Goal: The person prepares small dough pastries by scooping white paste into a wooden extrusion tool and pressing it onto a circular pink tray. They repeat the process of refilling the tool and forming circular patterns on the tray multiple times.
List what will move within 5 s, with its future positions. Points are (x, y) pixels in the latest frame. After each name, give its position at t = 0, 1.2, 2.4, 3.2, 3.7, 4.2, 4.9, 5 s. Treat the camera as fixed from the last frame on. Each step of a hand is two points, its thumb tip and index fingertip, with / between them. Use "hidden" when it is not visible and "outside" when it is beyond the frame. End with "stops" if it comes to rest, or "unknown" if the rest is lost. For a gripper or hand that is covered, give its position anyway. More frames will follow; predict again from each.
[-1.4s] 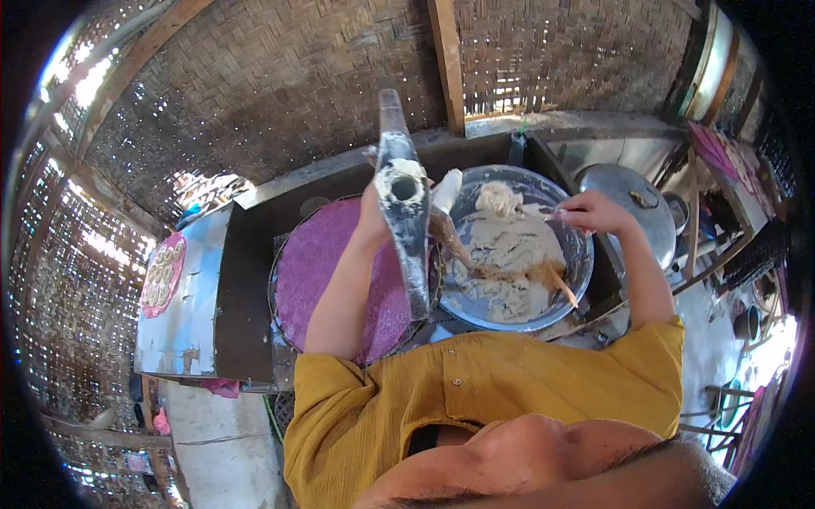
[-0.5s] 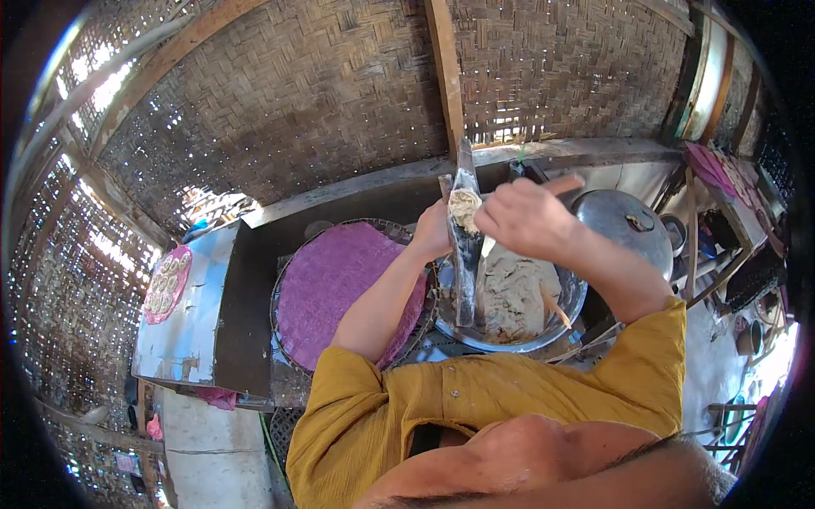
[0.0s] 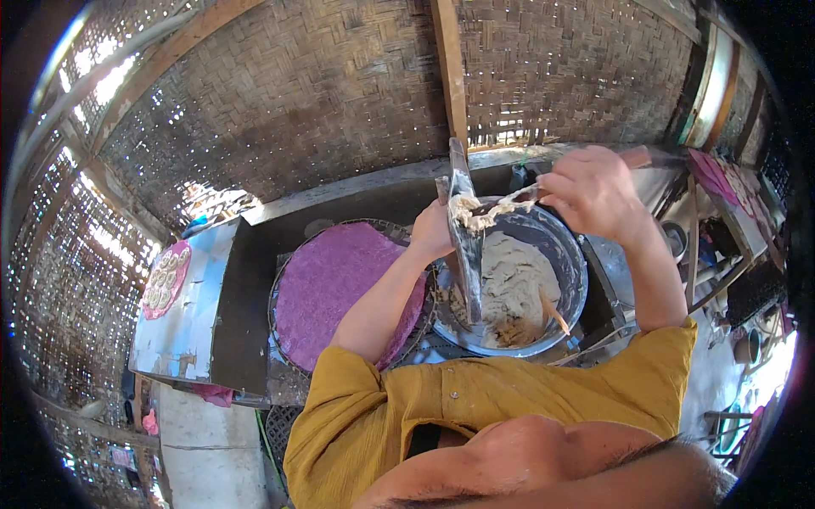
dark wooden press mold with metal cylinder: (463, 216) (455, 205) (439, 210) (430, 198) (428, 198) (367, 191) (373, 195) (365, 195)
wooden press handle with white plunger: (453, 261) (482, 257) (463, 265) (467, 264) (461, 251) (436, 259) (438, 266) (423, 263)
thin dough spatula with wooden handle: (537, 191) (502, 224) (522, 205) (484, 249) (483, 267) (509, 217) (497, 193) (492, 209)
left hand: (477, 225)/(470, 207) (459, 213)/(459, 201) (453, 221)/(446, 205) (428, 204)/(434, 199) (419, 193)/(435, 196) (389, 221)/(389, 199) (392, 226)/(395, 202) (376, 221)/(379, 200)
right hand: (555, 200)/(562, 192) (517, 236)/(524, 226) (537, 217)/(536, 207) (508, 252)/(515, 241) (507, 268)/(511, 260) (525, 231)/(526, 222) (515, 208)/(514, 197) (508, 224)/(506, 214)

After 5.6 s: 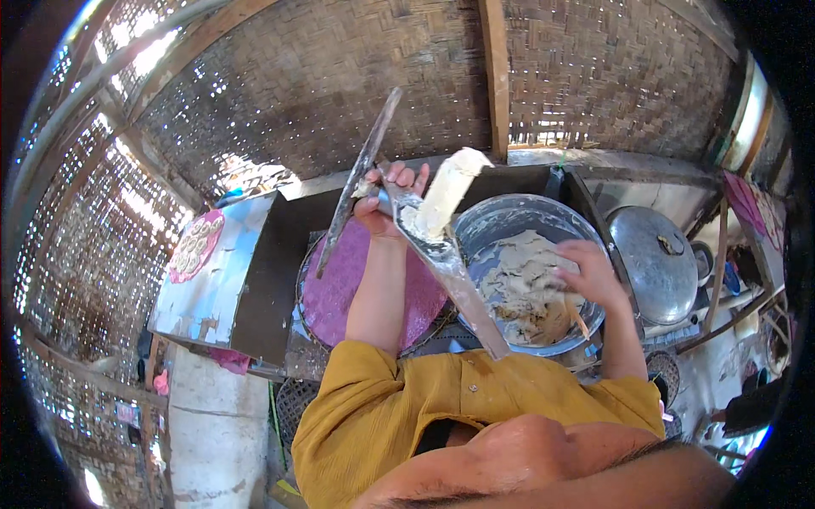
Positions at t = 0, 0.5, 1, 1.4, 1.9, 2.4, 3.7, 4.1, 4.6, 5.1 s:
dark wooden press mold with metal cylinder: (358, 182) (367, 281) (369, 284) (374, 291) (366, 283) (370, 304) (317, 303) (370, 301) (381, 286) (396, 264)
wooden press handle with white plunger: (430, 233) (473, 246) (388, 269) (385, 266) (392, 266) (386, 278) (344, 302) (404, 301) (419, 293) (427, 259)
left hand: (374, 202)/(371, 180) (400, 296)/(403, 246) (385, 302)/(379, 266) (388, 307)/(386, 269) (378, 301)/(374, 256) (287, 230)/(319, 191) (241, 234)/(264, 202) (310, 211)/(362, 198) (408, 293)/(426, 291) (383, 325)/(389, 301)
right hand: (552, 274)/(556, 254) (502, 260)/(451, 235) (411, 332)/(385, 260) (396, 330)/(379, 255) (413, 331)/(417, 303) (453, 309)/(441, 322) (420, 364)/(433, 337) (459, 375)/(467, 341) (451, 355)/(459, 328) (454, 330)/(465, 320)

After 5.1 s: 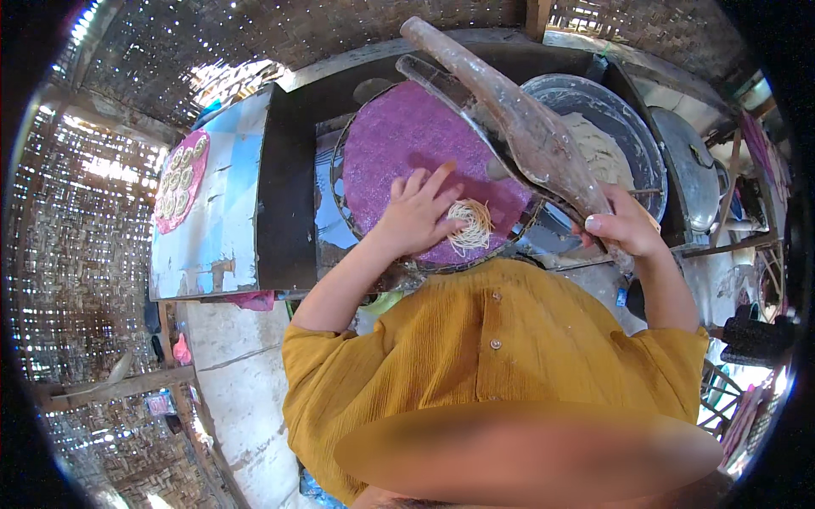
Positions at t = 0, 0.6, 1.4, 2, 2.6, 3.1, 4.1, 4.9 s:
dark wooden press mold with metal cylinder: (493, 143) (421, 189) (380, 193) (396, 203) (409, 164) (463, 136) (334, 239) (351, 236)
wooden press handle with white plunger: (535, 137) (442, 163) (420, 170) (437, 186) (450, 155) (494, 120) (287, 223) (300, 217)
left hand: (458, 219)/(459, 189) (266, 123)/(305, 81) (236, 156)/(262, 109) (256, 153)/(285, 109) (420, 174)/(443, 185) (412, 194)/(394, 150) (314, 184)/(332, 179) (321, 191)/(333, 182)
right hand: (591, 226)/(574, 211) (493, 164)/(495, 207) (494, 180)/(515, 197) (509, 207)/(517, 214) (511, 187)/(523, 204) (547, 155)/(540, 188) (468, 255)/(470, 251) (510, 235)/(509, 233)

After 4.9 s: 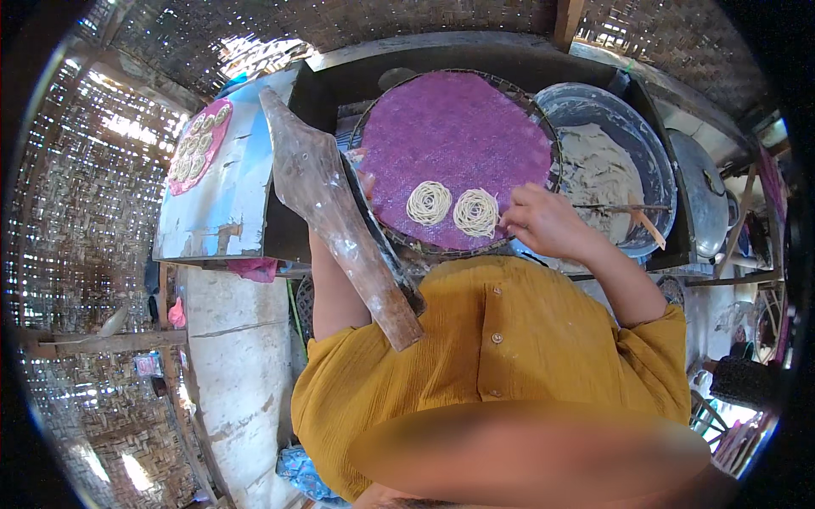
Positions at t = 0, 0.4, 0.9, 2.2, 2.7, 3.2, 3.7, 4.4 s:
dark wooden press mold with metal cylinder: (362, 207) (367, 202) (371, 204) (381, 207) (384, 206) (481, 132) (525, 143) (499, 129)
wooden press handle with white plunger: (315, 182) (322, 178) (326, 181) (336, 182) (340, 181) (508, 121) (547, 128) (529, 119)
left hand: (338, 159)/(352, 153) (350, 159)/(361, 151) (352, 160)/(359, 150) (357, 165)/(356, 151) (376, 179)/(365, 157) (476, 151)/(464, 143) (406, 35)/(452, 20) (368, 27)/(408, 7)
right hand: (517, 228)/(516, 227) (511, 237)/(506, 235) (509, 238)/(503, 234) (498, 239)/(496, 237) (525, 200)/(526, 193) (554, 175)/(539, 185) (592, 152)/(582, 194) (582, 152)/(587, 182)

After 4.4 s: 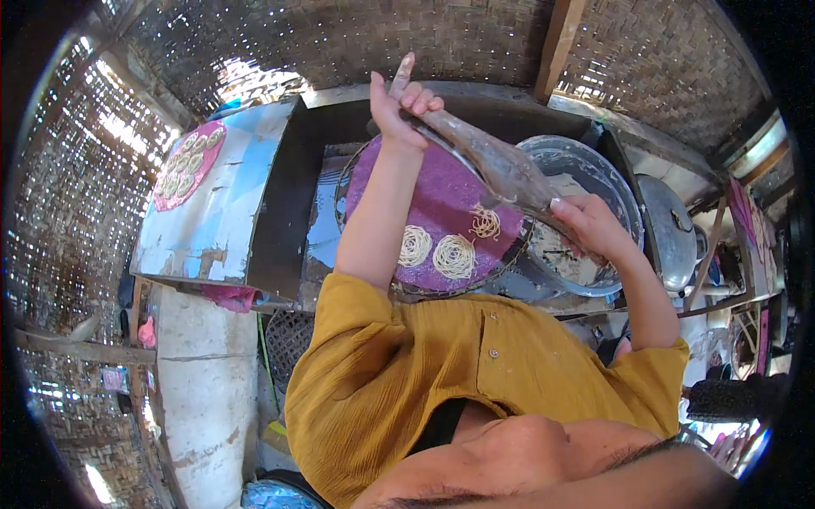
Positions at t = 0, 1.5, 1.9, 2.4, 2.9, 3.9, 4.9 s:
dark wooden press mold with metal cylinder: (481, 181) (499, 193) (506, 189) (524, 155) (564, 212) (399, 150) (259, 226)
wooden press handle with white plunger: (509, 172) (530, 201) (538, 199) (551, 165) (578, 96) (543, 152) (365, 176)
thin dough spatula with wooden handle: (590, 246) (590, 246) (590, 246) (590, 246) (590, 246) (590, 246) (584, 216)
left hand: (371, 73)/(410, 59) (505, 186)/(515, 195) (495, 194)/(506, 218) (504, 184)/(509, 138) (553, 176)/(560, 165) (448, 167)/(445, 114) (267, 213)/(255, 172)
right hand: (555, 201)/(559, 229) (567, 242)/(564, 253) (568, 240)/(565, 247) (579, 214)/(567, 224) (589, 113)/(605, 72) (607, 179)/(605, 159) (580, 227)/(585, 207)

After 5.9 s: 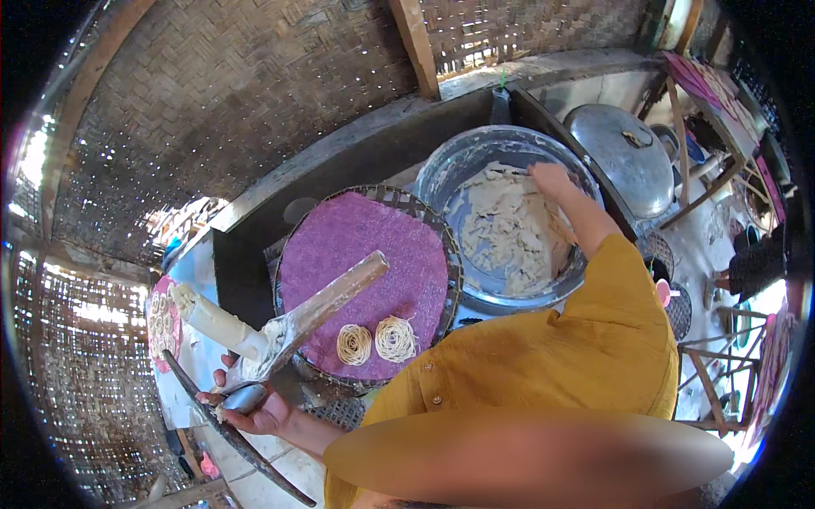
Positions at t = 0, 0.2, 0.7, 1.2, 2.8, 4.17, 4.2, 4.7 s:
dark wooden press mold with metal cylinder: (219, 417) (224, 425) (229, 400) (354, 234) (448, 157) (469, 144) stops
wooden press handle with white plunger: (271, 344) (275, 355) (305, 328) (436, 250) (486, 206) (520, 212) (519, 213) (484, 200)
thin dough spatula with wooden handle: (522, 173) (516, 182) (506, 200) (563, 143) (518, 160) (490, 147) (488, 150) (492, 141)
left hand: (222, 419)/(198, 397) (231, 432)/(206, 407) (237, 398)/(215, 363) (393, 234)/(376, 204) (422, 146)/(435, 135) (448, 142)/(467, 127) (451, 147)/(470, 132) (479, 155)/(467, 137)
right hand: (540, 180)/(531, 172) (532, 191)/(529, 188) (524, 211)/(518, 206) (604, 167)/(589, 155) (581, 173)/(575, 153) (538, 181)/(534, 172) (530, 185)/(526, 176) (531, 165)/(537, 153)

